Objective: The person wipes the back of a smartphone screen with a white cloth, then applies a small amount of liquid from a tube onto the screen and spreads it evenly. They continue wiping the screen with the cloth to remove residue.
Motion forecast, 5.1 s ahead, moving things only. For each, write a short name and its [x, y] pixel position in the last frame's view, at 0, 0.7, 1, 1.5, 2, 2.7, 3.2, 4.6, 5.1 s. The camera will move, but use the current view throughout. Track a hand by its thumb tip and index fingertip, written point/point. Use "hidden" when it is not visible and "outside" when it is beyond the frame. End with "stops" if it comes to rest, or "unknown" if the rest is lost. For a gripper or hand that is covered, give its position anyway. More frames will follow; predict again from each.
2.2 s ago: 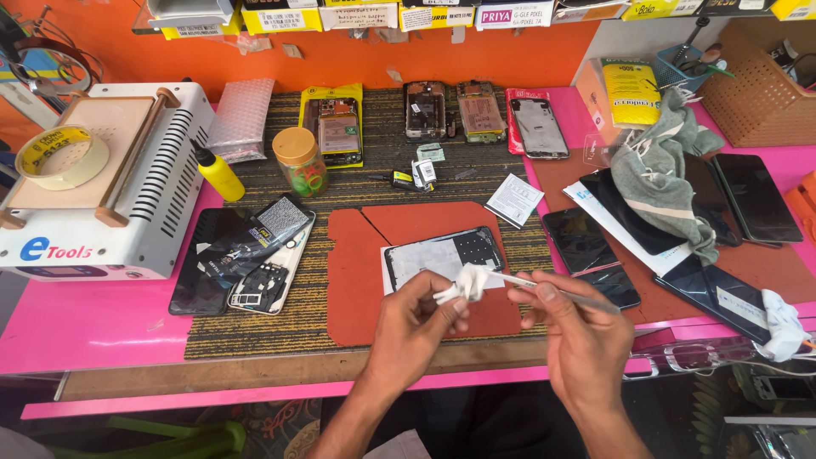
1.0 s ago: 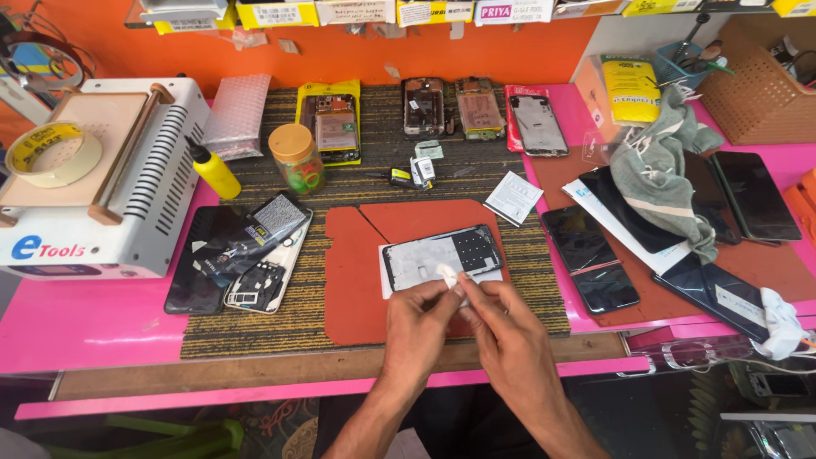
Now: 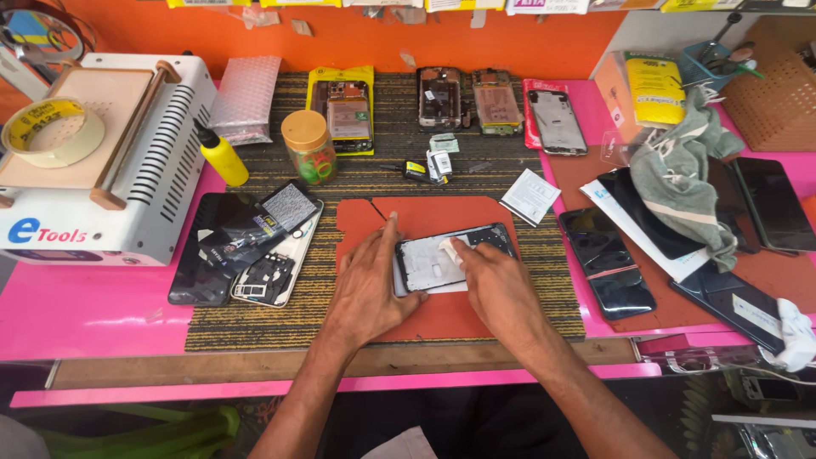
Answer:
small white wiping cloth: [450, 249] [459, 241] [467, 239] [494, 232] [553, 254] [557, 254] [574, 245] [508, 333] [507, 319]
metal tweezers: hidden hidden hidden hidden hidden [573, 271] [589, 278] [545, 332] [527, 336]
left hand: [423, 299]/[388, 212] [420, 297]/[382, 213] [420, 297]/[382, 212] [421, 297]/[381, 211] [423, 298]/[387, 212] [421, 294]/[388, 218] [408, 277]/[389, 230] [517, 349]/[512, 299] [509, 333]/[512, 325]
right hand: [466, 267]/[457, 243] [478, 264]/[466, 236] [485, 263]/[473, 234] [510, 258]/[500, 230] [561, 264]/[555, 243] [558, 278]/[569, 248] [589, 289]/[585, 270] [566, 345]/[558, 328] [532, 329]/[519, 313]

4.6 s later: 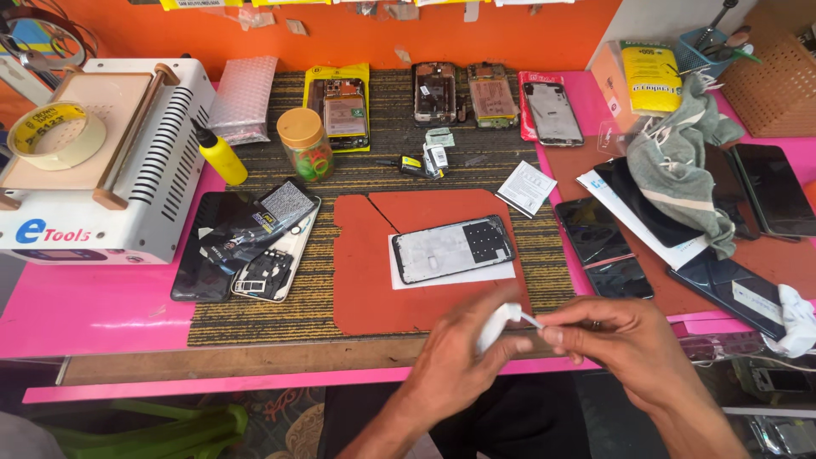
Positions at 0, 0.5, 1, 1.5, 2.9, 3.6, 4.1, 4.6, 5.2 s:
small white wiping cloth: [498, 324] [497, 310] [512, 300] [428, 261] [489, 229] [519, 272] [560, 287] [533, 313] [455, 327]
metal tweezers: [535, 323] [517, 326] [515, 274] [440, 267] hidden [519, 265] [575, 298] [543, 301] [519, 332]
left hand: [505, 338]/[500, 289] [499, 322]/[502, 315] [478, 324]/[457, 279] [402, 290]/[361, 210] [412, 291]/[385, 234] [412, 292]/[382, 234] [412, 298]/[377, 225] [429, 301]/[421, 284] [423, 337]/[434, 337]
right hand: [557, 334]/[548, 318] [522, 319]/[510, 304] [517, 286]/[512, 272] [442, 272]/[433, 258] [498, 244]/[494, 229] [524, 261]/[521, 247] [576, 277]/[556, 265] [552, 293]/[538, 279] [528, 329]/[513, 318]

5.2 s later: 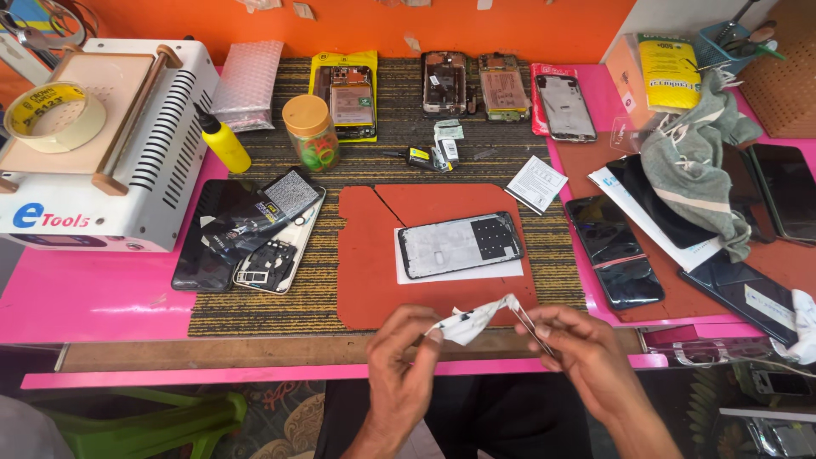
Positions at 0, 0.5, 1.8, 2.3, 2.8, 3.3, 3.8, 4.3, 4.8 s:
small white wiping cloth: [468, 324] [437, 323] [437, 346] [446, 314] [486, 342] [500, 335] [497, 338] [526, 312] [525, 248]
metal tweezers: [533, 331] [541, 329] [493, 338] [494, 367] [514, 346] [527, 336] [507, 340] [526, 300] [545, 262]
gray and black smartphone frame: [459, 245] [459, 245] [459, 245] [459, 245] [459, 245] [459, 245] [459, 245] [459, 245] [465, 267]
left hand: [437, 335]/[447, 335] [416, 327]/[425, 336] [401, 332]/[397, 346] [415, 299]/[435, 286] [476, 354]/[479, 343] [487, 345]/[489, 327] [492, 349]/[495, 334] [492, 348]/[488, 295] [438, 317]/[406, 233]
right hand: [543, 329]/[527, 317] [552, 343]/[538, 319] [507, 352]/[496, 330] [511, 372]/[495, 364] [532, 355]/[515, 342] [526, 347]/[520, 334] [511, 343]/[505, 336] [530, 297]/[528, 283] [545, 261]/[535, 244]

